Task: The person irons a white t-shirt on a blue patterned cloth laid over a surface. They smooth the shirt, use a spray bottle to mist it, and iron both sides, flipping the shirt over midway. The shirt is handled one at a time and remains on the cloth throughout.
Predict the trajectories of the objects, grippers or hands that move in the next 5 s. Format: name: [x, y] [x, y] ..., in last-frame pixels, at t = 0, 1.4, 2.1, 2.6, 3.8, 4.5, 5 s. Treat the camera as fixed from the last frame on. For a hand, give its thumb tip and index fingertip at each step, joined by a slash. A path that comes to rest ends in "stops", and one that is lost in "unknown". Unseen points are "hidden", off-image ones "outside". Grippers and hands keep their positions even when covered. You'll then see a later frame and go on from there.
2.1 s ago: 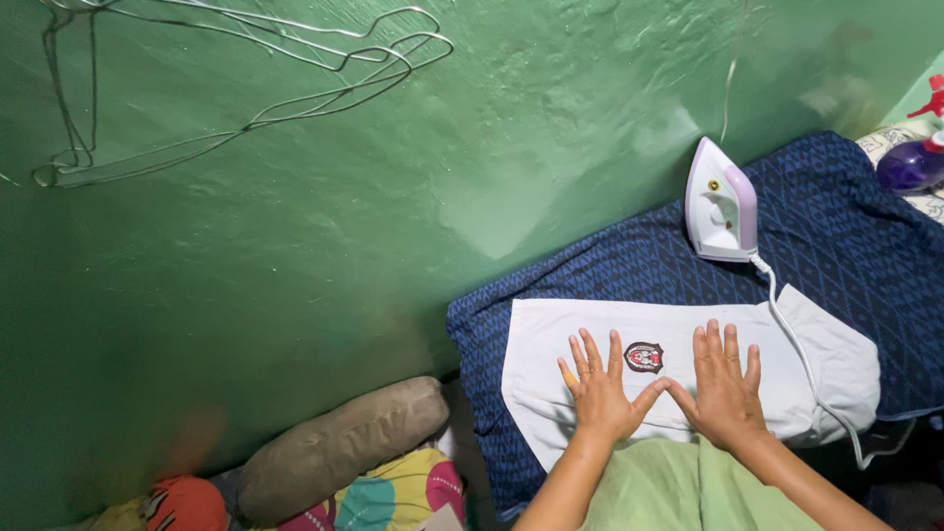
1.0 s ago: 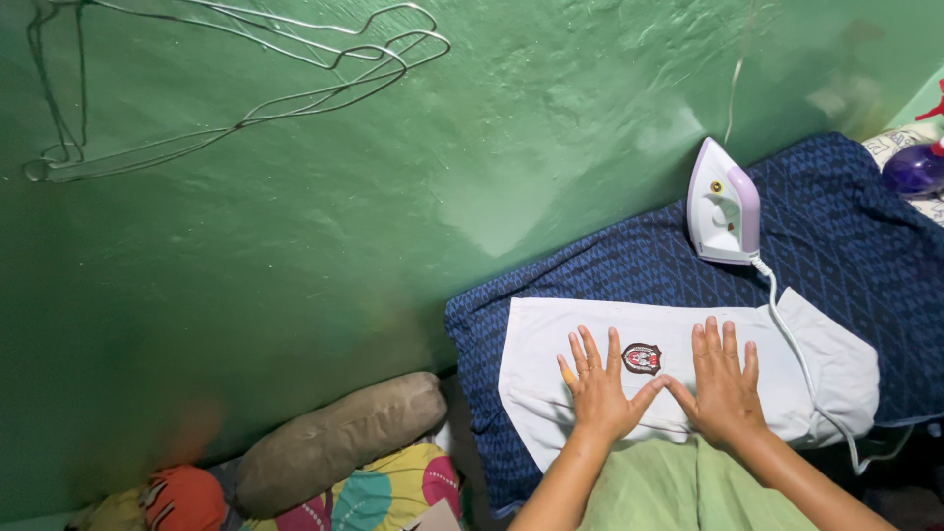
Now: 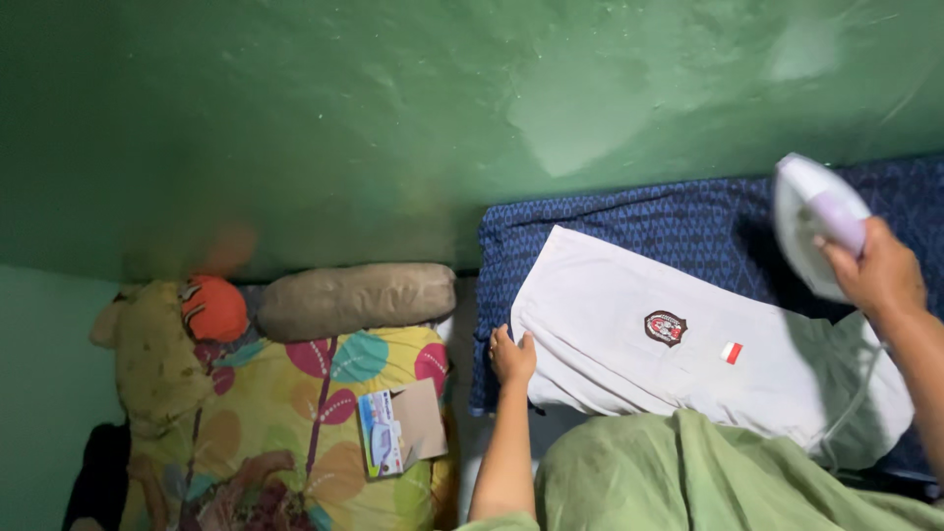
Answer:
white shirt with badge: [705, 348] [682, 374] [681, 379] [686, 381] [678, 372] [665, 362] [678, 360]
white and lilac iron: [823, 226] [716, 391] [722, 390] [691, 386] [784, 386] [842, 393] [903, 420]
left hand: [530, 332]/[503, 323] [505, 308]/[506, 312] [510, 308]/[511, 315] [532, 279]/[525, 283] [507, 319]/[502, 324] [513, 339]/[497, 340] [701, 418]/[669, 384]
right hand: [820, 247]/[855, 245] [715, 395]/[734, 378] [718, 398]/[734, 379] [678, 392]/[696, 380] [769, 379]/[801, 393] [822, 392]/[857, 407] [869, 413]/[902, 424]

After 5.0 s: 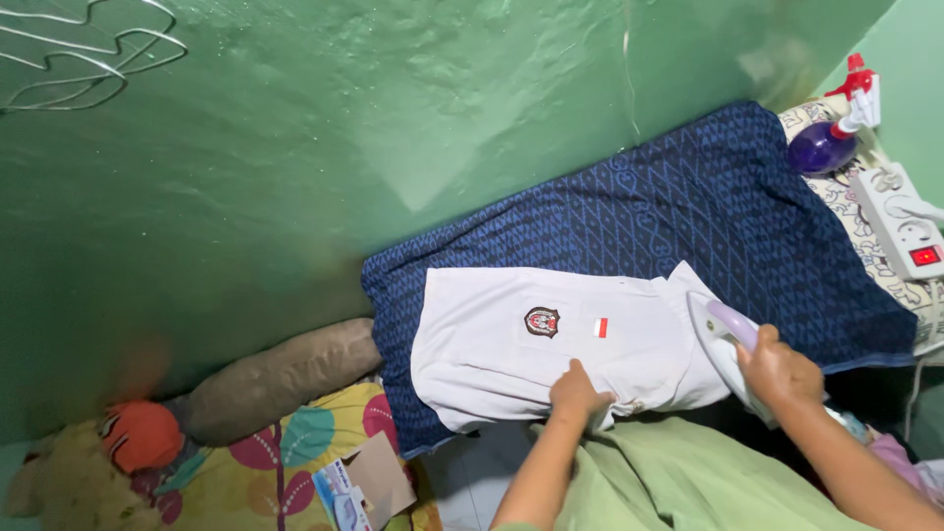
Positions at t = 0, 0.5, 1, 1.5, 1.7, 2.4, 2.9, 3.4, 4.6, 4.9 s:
white shirt with badge: [575, 345] [567, 348] [564, 352] [561, 347] [563, 346] [569, 350] [569, 341] [565, 340] [583, 332] [592, 335]
white and lilac iron: [735, 348] [724, 336] [687, 310] [669, 276] [696, 310] [709, 338] [683, 292] [668, 263] [626, 170] [620, 182]
left hand: [607, 393]/[575, 370] [578, 401]/[555, 385] [578, 398]/[556, 384] [576, 394]/[554, 381] [576, 392]/[554, 378] [571, 372]/[539, 357] [563, 382]/[533, 350] [560, 382]/[532, 350] [477, 423]/[456, 411] [467, 382]/[447, 386]
right hand: [734, 344]/[762, 345] [722, 330]/[745, 324] [693, 304]/[710, 294] [669, 271]/[689, 263] [699, 308]/[717, 296] [715, 340]/[735, 326] [690, 289]/[706, 276] [668, 255]/[690, 243] [638, 199]/[668, 180] [624, 258]/[645, 249]

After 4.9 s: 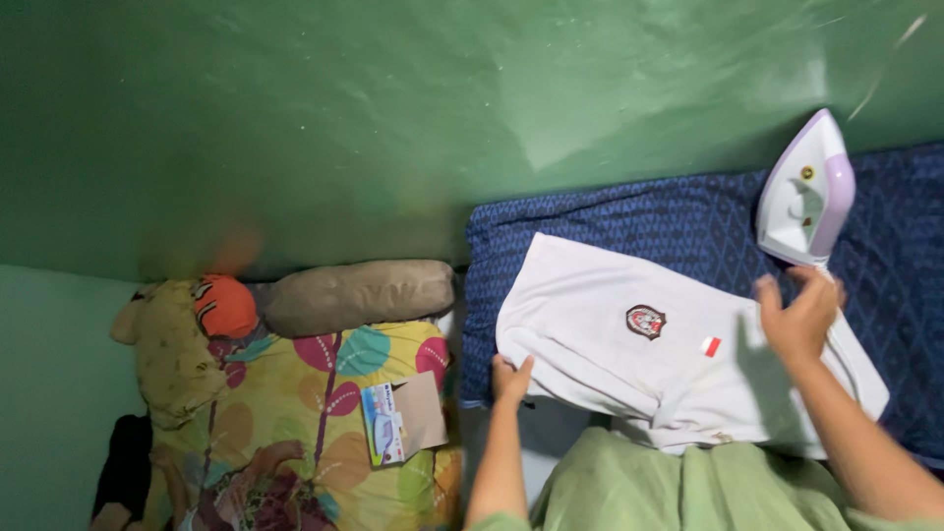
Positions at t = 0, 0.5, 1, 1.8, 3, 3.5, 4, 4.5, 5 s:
white shirt with badge: [681, 350] [682, 365] [735, 443] outside [660, 355] [652, 356] [662, 365] [647, 367] [640, 347]
left hand: [534, 354]/[510, 351] [535, 334]/[541, 332] [683, 431]/[692, 388] outside [526, 252]/[510, 225] [495, 383]/[487, 375] [538, 268]/[534, 255] [538, 260]/[537, 251] [583, 326]/[558, 291]
right hand: [759, 282]/[788, 280] [712, 432]/[717, 390] [828, 424]/[811, 395] [827, 522]/[837, 505] [806, 361]/[858, 372] [770, 424]/[792, 452] [767, 340]/[807, 328] [777, 311]/[782, 319] [807, 315]/[798, 316]

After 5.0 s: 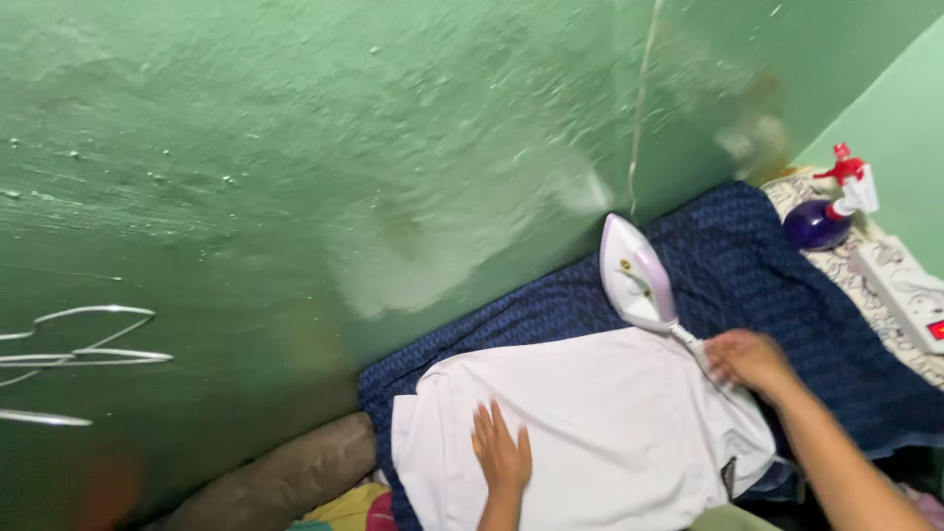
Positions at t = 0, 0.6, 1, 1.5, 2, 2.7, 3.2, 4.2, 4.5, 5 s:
white and lilac iron: [637, 276] [637, 276] [637, 276] [637, 276] [637, 276] [637, 276] [637, 276] [732, 358] [605, 474] [571, 433]
purple spray bottle: [816, 224] [830, 356] [842, 457] outside outside [876, 281] [850, 211] [831, 240] [825, 248] [825, 248]
left hand: [524, 428]/[489, 401] [477, 523]/[443, 514] [475, 499]/[463, 497] [475, 491]/[469, 496] [467, 480]/[460, 479] [469, 503]/[456, 503] [490, 513]/[472, 508] [468, 452]/[444, 425] [445, 452]/[439, 438] [424, 456]/[417, 444]
right hand: [710, 346]/[704, 347] [689, 361]/[695, 360] [761, 440]/[767, 431] outside [651, 527]/[665, 508] [904, 251]/[923, 254] [779, 247]/[817, 217] [719, 422]/[737, 405] [628, 465]/[652, 437] [574, 418]/[596, 410]

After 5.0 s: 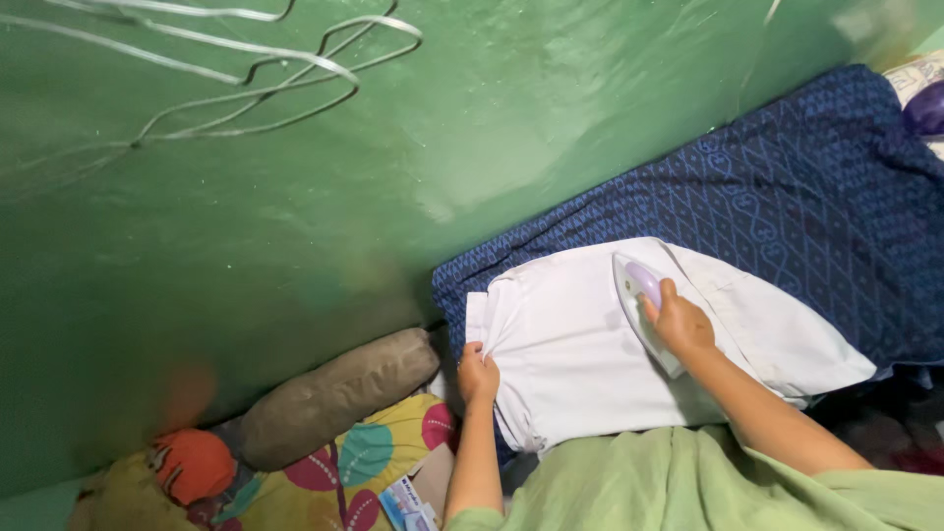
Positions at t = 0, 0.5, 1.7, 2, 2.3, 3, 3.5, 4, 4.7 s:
white shirt with badge: [649, 342] [639, 339] [664, 344] [658, 337] [667, 330] [659, 335] [663, 339] [659, 335] [654, 331]
white and lilac iron: [649, 310] [617, 315] [626, 325] [616, 319] [606, 289] [595, 306] [574, 302] [560, 310] [560, 334]
left hand: [488, 356]/[480, 346] [503, 337]/[486, 330] [490, 277]/[487, 274] [504, 303]/[485, 290] [550, 400]/[534, 398] [511, 375]/[489, 366] [514, 375]/[485, 358] [512, 373]/[485, 360] [537, 405]/[521, 405]
right hand: [644, 305]/[665, 299] [606, 306]/[622, 299] [653, 341]/[663, 305] [625, 333]/[629, 311] [613, 295]/[625, 286] [603, 315]/[618, 301] [579, 306]/[592, 293] [563, 318]/[577, 301] [571, 340]/[575, 328]

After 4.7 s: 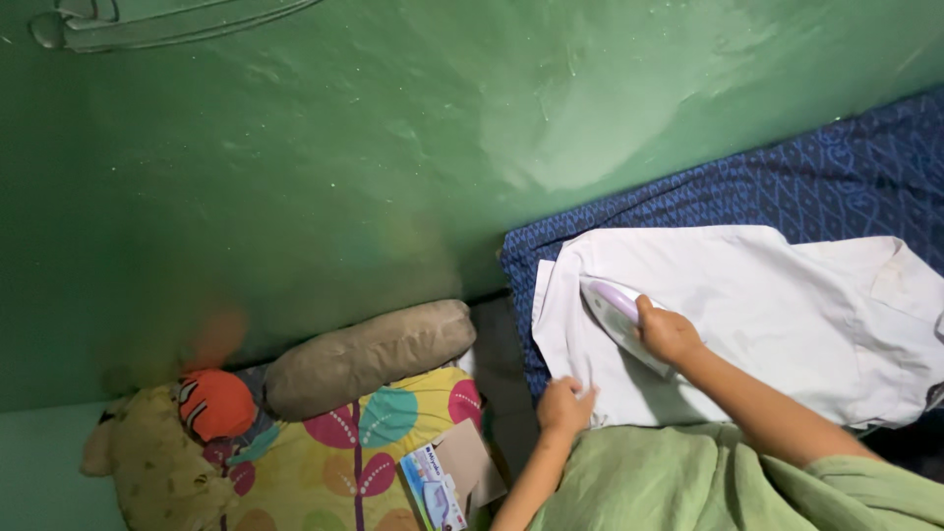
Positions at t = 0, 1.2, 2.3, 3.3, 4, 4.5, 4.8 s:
white shirt with badge: [733, 327] [739, 325] [713, 332] [725, 322] stops
white and lilac iron: [628, 320] [650, 375] [754, 308] [754, 308] [765, 318] [795, 292] [815, 274]
left hand: [594, 390]/[575, 389] [594, 403]/[586, 404] [607, 384]/[591, 371] [654, 390]/[629, 346] stops
right hand: [640, 328]/[645, 316] [673, 376]/[659, 365] [860, 267]/[887, 252] outside [773, 311]/[791, 306] [805, 279]/[825, 280] [830, 258]/[850, 264]

